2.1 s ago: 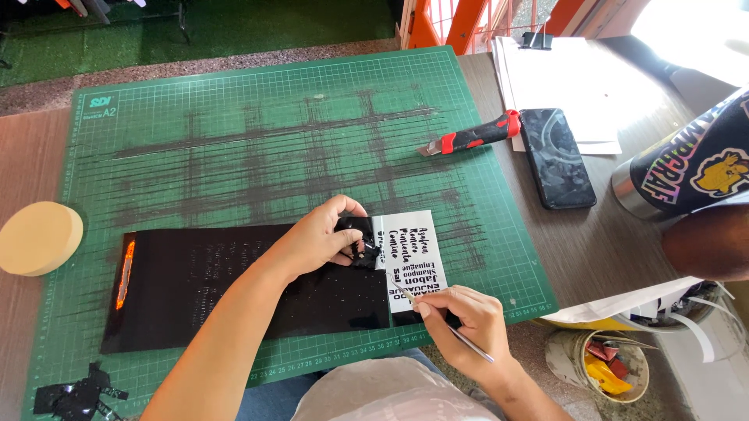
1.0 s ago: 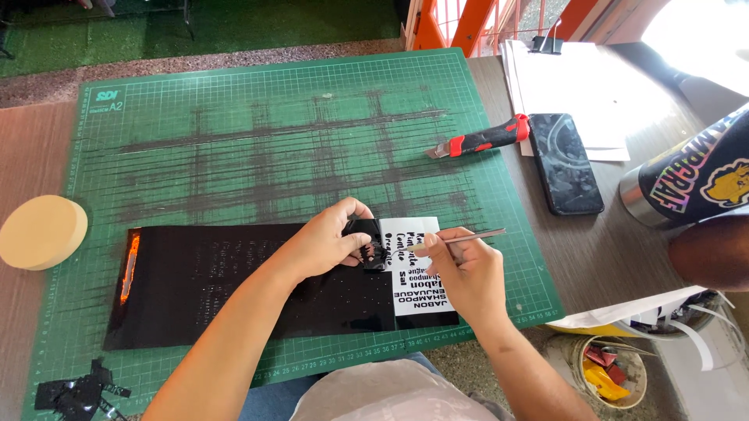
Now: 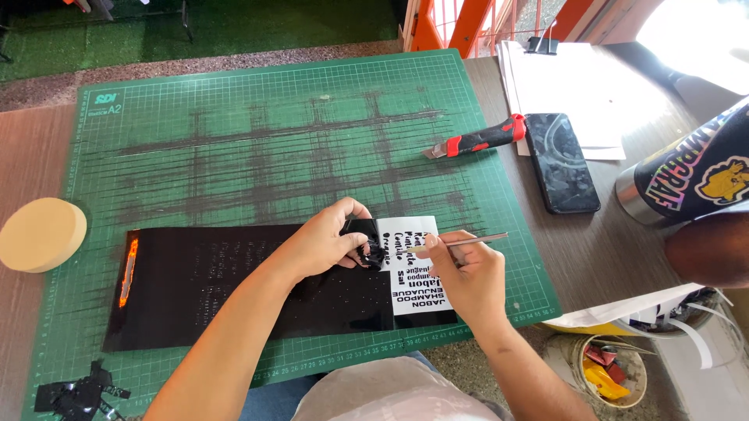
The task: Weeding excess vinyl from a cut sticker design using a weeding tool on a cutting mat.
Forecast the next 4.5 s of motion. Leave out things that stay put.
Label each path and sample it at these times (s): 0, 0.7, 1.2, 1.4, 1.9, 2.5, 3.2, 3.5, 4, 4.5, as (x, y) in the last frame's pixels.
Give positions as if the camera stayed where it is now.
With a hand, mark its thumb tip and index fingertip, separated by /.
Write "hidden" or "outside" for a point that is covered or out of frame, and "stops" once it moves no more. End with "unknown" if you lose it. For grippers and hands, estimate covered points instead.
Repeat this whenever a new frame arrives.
thin metal weeding tool: (458, 242) (453, 246) (451, 246) (451, 247) (451, 247) (451, 264) (440, 295) (440, 294) (445, 293) (444, 301)
black excess vinyl: (364, 244) (362, 245) (357, 245) (353, 245) (351, 244) (352, 245) (354, 245) (354, 239) (380, 235) (378, 235)
left hand: (360, 237)/(368, 221) (359, 239)/(365, 222) (352, 239)/(360, 222) (345, 239)/(354, 222) (338, 237)/(347, 231) (344, 237)/(346, 242) (348, 233)/(349, 240) (354, 231)/(349, 242) (372, 223)/(373, 224) (379, 225)/(391, 204)
right hand: (424, 237)/(419, 250) (419, 241)/(417, 254) (419, 245)/(418, 257) (418, 243)/(419, 255) (419, 243)/(420, 256) (422, 256)/(421, 259) (416, 281)/(419, 281) (417, 281)/(423, 283) (421, 279)/(416, 274) (422, 285)/(415, 276)

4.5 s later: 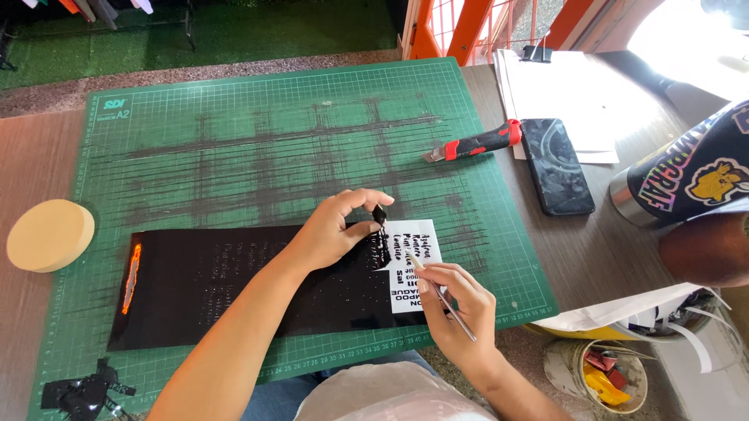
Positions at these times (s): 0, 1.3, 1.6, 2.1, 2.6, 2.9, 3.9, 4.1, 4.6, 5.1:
thin metal weeding tool: (442, 298) (413, 299) (412, 299) (413, 298) (412, 297) (411, 299) (409, 302) (423, 312) (440, 293) (438, 294)
black excess vinyl: (378, 235) (378, 239) (378, 239) (379, 239) (380, 240) (380, 240) (366, 248) (365, 248) (359, 251) (352, 249)
left hand: (379, 225)/(391, 205) (384, 223)/(393, 213) (383, 224)/(394, 212) (383, 224)/(393, 211) (383, 223)/(393, 211) (383, 224)/(392, 212) (346, 237)/(356, 242) (343, 240)/(355, 245) (330, 240)/(348, 245) (364, 231)/(340, 233)
right hand: (421, 282)/(414, 274) (401, 289)/(392, 279) (402, 287)/(393, 279) (402, 287)/(392, 278) (403, 287)/(391, 278) (402, 289)/(393, 279) (400, 292)/(389, 285) (409, 299)/(400, 299) (426, 278)/(415, 281) (427, 282)/(414, 282)

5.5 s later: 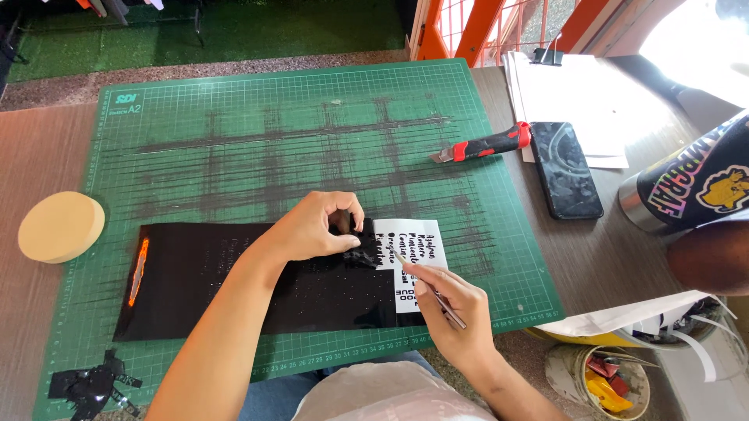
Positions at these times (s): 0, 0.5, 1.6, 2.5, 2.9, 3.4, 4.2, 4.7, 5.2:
thin metal weeding tool: (431, 291) (425, 294) (432, 298) (430, 299) (430, 301) (430, 301) (430, 301) (470, 289) (483, 225)
left hand: (357, 243)/(355, 233) (346, 238)/(355, 235) (342, 240)/(352, 236) (340, 237)/(351, 235) (339, 238)/(351, 235) (336, 241)/(347, 238) (331, 235)/(341, 234) (346, 234)/(350, 226) (347, 239)/(349, 219)
right hand: (419, 286)/(403, 267) (415, 287)/(399, 273) (424, 291)/(403, 282) (423, 296)/(402, 287) (424, 297)/(402, 290) (424, 296)/(401, 289) (424, 296)/(402, 289) (456, 274)/(455, 264) (488, 258)/(494, 239)

